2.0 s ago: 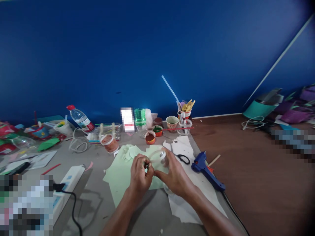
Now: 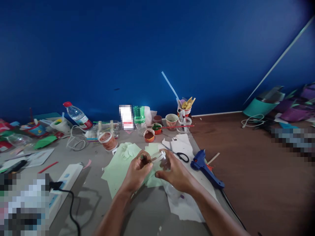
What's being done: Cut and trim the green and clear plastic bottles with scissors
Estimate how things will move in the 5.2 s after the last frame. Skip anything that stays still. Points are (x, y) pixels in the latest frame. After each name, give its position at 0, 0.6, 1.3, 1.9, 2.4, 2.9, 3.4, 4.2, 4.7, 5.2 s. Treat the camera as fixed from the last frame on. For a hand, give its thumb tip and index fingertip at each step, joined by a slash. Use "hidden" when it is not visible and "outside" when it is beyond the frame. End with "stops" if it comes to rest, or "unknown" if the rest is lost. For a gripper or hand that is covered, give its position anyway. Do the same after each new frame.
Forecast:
clear cut plastic bottle: (166, 174) (166, 175) (168, 178) (167, 178) (166, 176) (171, 171) (165, 174) (165, 181) (166, 179) (166, 178)
left hand: (151, 163)/(148, 163) (150, 166)/(147, 166) (147, 163)/(148, 160) (147, 161)/(152, 156) (148, 161)/(152, 160) (145, 163)/(148, 163) (147, 160)/(151, 157) (146, 162)/(148, 163) (147, 160)/(152, 156) (147, 160)/(150, 160)
right hand: (157, 174)/(158, 153) (157, 177)/(157, 156) (157, 173)/(157, 154) (156, 167)/(156, 155) (155, 172)/(157, 155) (162, 158)/(163, 154) (156, 168)/(158, 150) (153, 173)/(155, 158) stops

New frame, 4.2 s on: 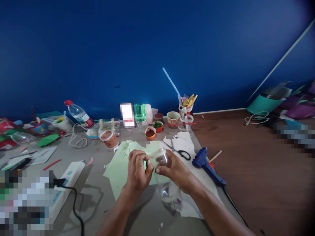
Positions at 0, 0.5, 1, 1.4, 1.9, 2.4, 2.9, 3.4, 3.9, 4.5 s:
clear cut plastic bottle: (166, 178) (168, 177) (167, 176) (165, 180) (166, 173) (165, 173) (164, 181) (164, 163) stops
light green paper sheet: (117, 172) (117, 172) (114, 173) (110, 177) stops
left hand: (147, 160)/(149, 161) (148, 158)/(153, 154) (148, 158)/(151, 158) (146, 159)/(148, 160) (148, 158)/(151, 152) (147, 157)/(151, 156) (145, 163)/(148, 162) (143, 160)/(145, 155) (150, 155)/(151, 155) (147, 156)/(148, 156)
right hand: (154, 170)/(156, 155) (156, 167)/(157, 154) (155, 169)/(158, 153) (154, 170)/(156, 159) (155, 166)/(158, 150) (155, 168)/(158, 150) (154, 171)/(154, 156) (156, 166)/(166, 141) (159, 162)/(165, 142) (160, 163)/(162, 149)

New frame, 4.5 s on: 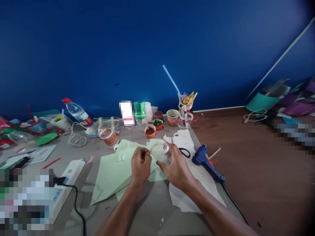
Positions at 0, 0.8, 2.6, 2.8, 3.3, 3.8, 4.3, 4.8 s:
clear cut plastic bottle: (163, 159) (167, 167) (188, 176) (180, 171) (168, 168) (160, 158) (164, 169) (158, 160)
left hand: (147, 153)/(149, 154) (143, 152)/(143, 153) (125, 142)/(132, 152) (130, 151)/(148, 151) (146, 149)/(146, 157) (143, 149)/(144, 158) (145, 149)/(146, 156) (145, 150)/(145, 157)
right hand: (160, 160)/(162, 146) (161, 162)/(162, 150) (190, 154)/(170, 147) (174, 159)/(160, 147) (166, 154)/(160, 141) (154, 165)/(163, 139) (159, 154)/(156, 154) (153, 170)/(161, 143)

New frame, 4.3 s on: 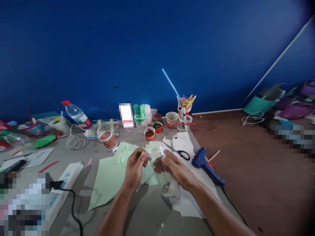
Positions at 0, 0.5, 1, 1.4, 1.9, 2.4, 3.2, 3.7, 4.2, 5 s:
clear cut plastic bottle: (164, 172) (158, 163) (165, 180) (179, 167) (184, 161) (182, 161) (180, 158) (179, 159) (175, 160) (175, 161)
left hand: (145, 152)/(146, 159) (145, 153)/(145, 160) (140, 153)/(139, 163) (127, 149)/(132, 152) (142, 150)/(141, 148) (145, 153)/(145, 153) (146, 162)/(162, 174) outside unknown
right hand: (160, 157)/(156, 157) (153, 173)/(161, 146) (157, 172)/(156, 162) (186, 152)/(166, 146) (188, 149)/(169, 143) (186, 151)/(169, 144) (184, 148)/(169, 144) (185, 152)/(173, 145) (180, 153)/(169, 146) (178, 153)/(168, 148)

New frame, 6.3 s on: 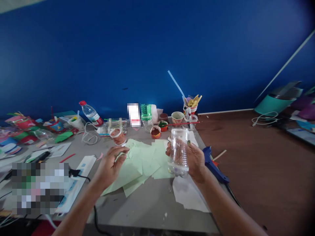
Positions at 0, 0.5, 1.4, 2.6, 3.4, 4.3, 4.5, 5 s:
clear cut plastic bottle: (179, 152) (178, 152) (177, 153) (174, 152) (171, 153) (155, 146) (153, 143) (152, 142)
light green paper sheet: (123, 174) (122, 163) (130, 158) (127, 164) stops
light green paper sheet: (140, 179) (141, 175) (146, 169) (146, 179) stops
left hand: (125, 160)/(129, 155) (132, 171)/(132, 175) (144, 169)/(145, 161) (169, 157)/(170, 142) (156, 144)/(159, 149) (149, 146)/(158, 145) (152, 145)/(155, 141) (154, 147)/(154, 140)
right hand: (189, 142)/(175, 139) (186, 143)/(173, 138) (184, 144)/(174, 140) (179, 145)/(168, 138) (178, 141)/(170, 138) (179, 143)/(170, 141) (169, 149)/(168, 144) (163, 153)/(162, 148)

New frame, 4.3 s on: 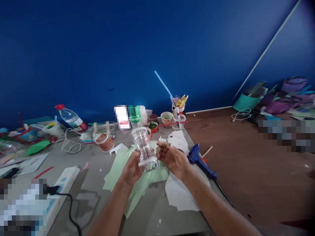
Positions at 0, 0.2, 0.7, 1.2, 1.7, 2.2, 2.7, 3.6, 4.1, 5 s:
clear cut plastic bottle: (145, 149) (142, 147) (142, 146) (144, 147) (137, 144) (135, 143) (138, 145) (136, 147) stops
red paintbrush: (179, 123) (179, 123) (179, 123) (179, 123) (179, 123) (179, 123) (179, 123) (173, 116) (183, 120) (176, 135)
left hand: (138, 151)/(148, 148) (142, 150)/(145, 144) (144, 151)/(144, 143) (147, 152)/(144, 146) (135, 144)/(138, 143) stops
right hand: (169, 144)/(160, 144) (160, 152)/(158, 147) (154, 157)/(152, 151) (160, 151)/(159, 144) (174, 139)/(173, 136) (166, 139)/(166, 141) (162, 127)/(165, 131) (163, 118)/(162, 119) (179, 118)/(178, 120) (173, 136)/(172, 134)

